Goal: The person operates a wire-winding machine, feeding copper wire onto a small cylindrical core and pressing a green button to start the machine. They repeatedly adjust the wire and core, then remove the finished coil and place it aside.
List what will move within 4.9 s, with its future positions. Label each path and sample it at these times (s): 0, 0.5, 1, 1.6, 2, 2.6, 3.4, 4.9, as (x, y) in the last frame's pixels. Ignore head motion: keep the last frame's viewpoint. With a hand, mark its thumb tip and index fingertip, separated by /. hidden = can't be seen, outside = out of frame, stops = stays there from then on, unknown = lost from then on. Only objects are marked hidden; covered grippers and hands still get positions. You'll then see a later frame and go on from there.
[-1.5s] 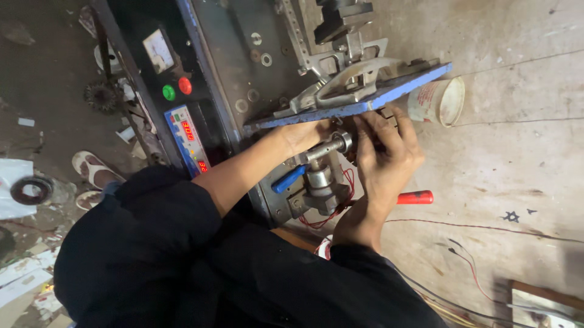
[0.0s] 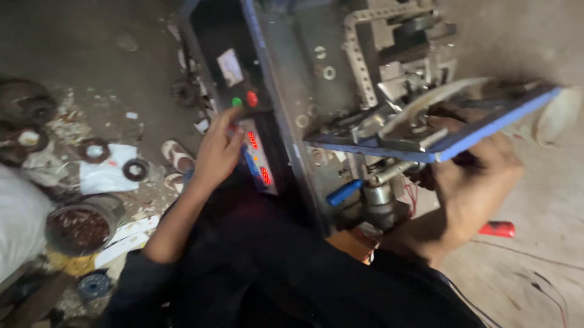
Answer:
slotted stator core with copper windings on a steel shaft: (429, 159) (443, 168) (451, 167) (434, 155) (433, 150) (427, 154) (423, 158) (425, 162)
left hand: (243, 134)/(244, 115) (237, 131)/(245, 101) (324, 175)/(340, 172) (398, 146)/(410, 136) (383, 119)/(394, 114) (394, 145)/(409, 129) (384, 139)/(410, 133) (383, 141)/(403, 137)
right hand: (436, 142)/(442, 122) (443, 146)/(462, 126) (442, 146)/(454, 126) (443, 145)/(459, 126) (441, 144)/(453, 120) (430, 145)/(441, 124) (427, 151)/(439, 126) (426, 148)/(434, 128)

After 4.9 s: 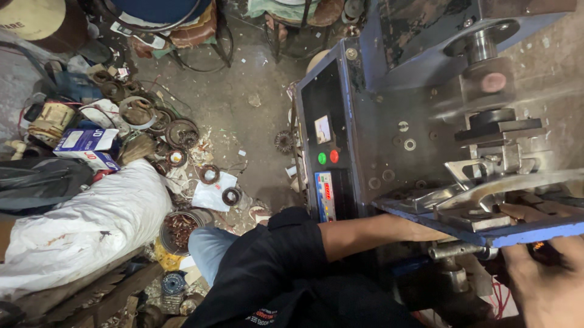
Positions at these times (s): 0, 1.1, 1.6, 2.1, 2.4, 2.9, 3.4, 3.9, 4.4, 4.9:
left hand: (460, 216)/(487, 218) (476, 236)/(496, 215) (468, 221)/(494, 215) (466, 220)/(489, 208) (466, 238)/(487, 222) (473, 239)/(497, 228) (475, 243)/(497, 228) (473, 242)/(499, 229) (472, 242)/(497, 231) (467, 245)/(490, 239)
right hand: (500, 232)/(509, 212) (501, 233)/(513, 213) (501, 236)/(512, 212) (502, 238)/(513, 213) (500, 237)/(512, 216) (500, 242)/(511, 216) (500, 240)/(513, 216) (500, 245)/(510, 218) (499, 243)/(508, 220) (496, 240)/(509, 217)

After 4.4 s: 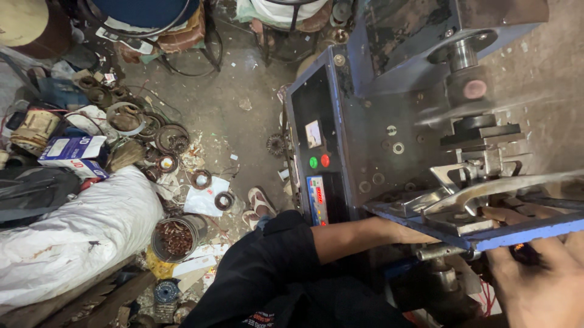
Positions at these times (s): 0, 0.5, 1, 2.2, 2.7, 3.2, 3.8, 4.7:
slotted stator core with copper windings on a steel shaft: (495, 251) (491, 249) (491, 250) (486, 254) (487, 256) (498, 253) (487, 256) (517, 244)
left hand: (461, 239)/(484, 229) (455, 242)/(477, 236) (449, 218)/(477, 215) (443, 222)/(459, 214) (451, 224)/(465, 219) (454, 239)/(468, 233) (459, 243)/(473, 248) (575, 121)/outside
right hand: (486, 239)/(495, 217) (484, 237)/(496, 214) (485, 239)/(497, 211) (485, 227)/(501, 213) (486, 231)/(499, 218) (484, 238)/(499, 213) (491, 241)/(502, 220) (500, 234)/(516, 217)

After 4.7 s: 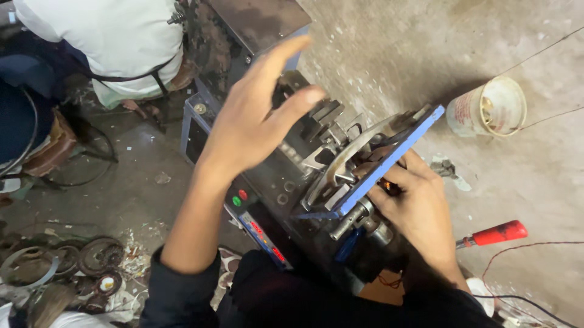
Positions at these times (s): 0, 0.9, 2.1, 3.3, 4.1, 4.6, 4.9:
slotted stator core with copper windings on a steel shaft: (379, 187) (376, 199) (385, 210) (403, 234) (392, 205) (387, 200) (391, 200)
perforated metal winding arm with counterweight: (292, 100) (314, 103) stops
left hand: (310, 93)/(298, 47) (248, 101)/(268, 120) (381, 242)/(359, 197) (385, 237)/(393, 196) (353, 179)/(362, 169) (347, 178)/(358, 166) (352, 182)/(365, 166)
right hand: (366, 186)/(364, 167) (364, 190)/(363, 172) (379, 205)/(394, 184) (404, 228)/(411, 220) (376, 195)/(381, 187) (369, 187)/(363, 176) (372, 187)/(362, 172)

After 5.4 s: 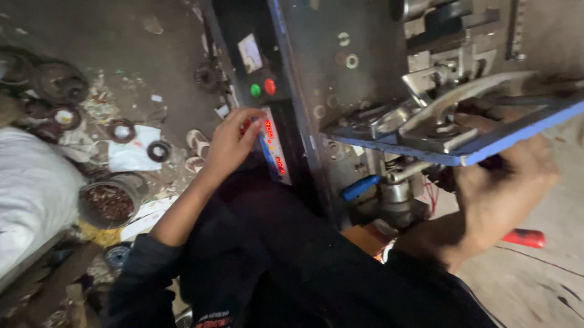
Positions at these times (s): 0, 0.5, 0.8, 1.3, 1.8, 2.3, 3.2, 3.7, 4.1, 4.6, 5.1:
slotted stator core with copper windings on a steel shaft: (461, 159) (463, 158) (479, 160) (477, 167) (464, 163) (462, 163) (467, 154) (463, 150) (463, 159) (473, 159) (464, 151)
left hand: (258, 125)/(260, 115) (254, 145)/(259, 113) (265, 129)/(268, 110) (390, 156)/(410, 156) (425, 147)/(445, 127) (419, 122)/(446, 119) (412, 136)/(443, 118) (426, 143)/(431, 144) (434, 134)/(437, 129) (415, 119)/(430, 118) (420, 129)/(432, 112)
right hand: (461, 155)/(469, 126) (469, 159)/(481, 127) (471, 141)/(483, 125) (478, 146)/(493, 124) (471, 149)/(489, 128) (468, 144)/(487, 123) (469, 136)/(492, 119) (478, 141)/(496, 126) (485, 145)/(504, 127) (494, 135)/(509, 121) (480, 140)/(497, 125)

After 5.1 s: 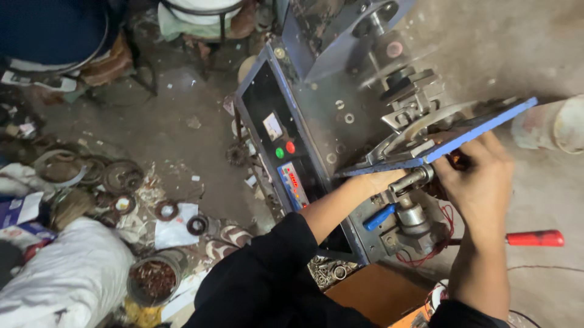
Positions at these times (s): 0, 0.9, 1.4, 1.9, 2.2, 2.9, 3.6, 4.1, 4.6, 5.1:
slotted stator core with copper windings on a steel shaft: (442, 169) (446, 165) (450, 170) (452, 172) (451, 173) (457, 167) stops
left hand: (408, 162)/(414, 147) (419, 147)/(429, 141) (420, 149)/(432, 143) (426, 156)/(430, 148) (426, 154)/(433, 152) (429, 155)/(437, 157) (421, 152)/(429, 147) (422, 154)/(430, 152) (421, 151)/(431, 143) (422, 148)/(430, 150)
right hand: (433, 153)/(438, 140) (459, 166)/(465, 151) (474, 172)/(484, 158) (452, 170)/(463, 158) (450, 169)/(460, 156) (458, 158)/(467, 144) (457, 157)/(468, 142) (453, 152)/(461, 138) (453, 154)/(460, 138) (445, 155)/(454, 141)

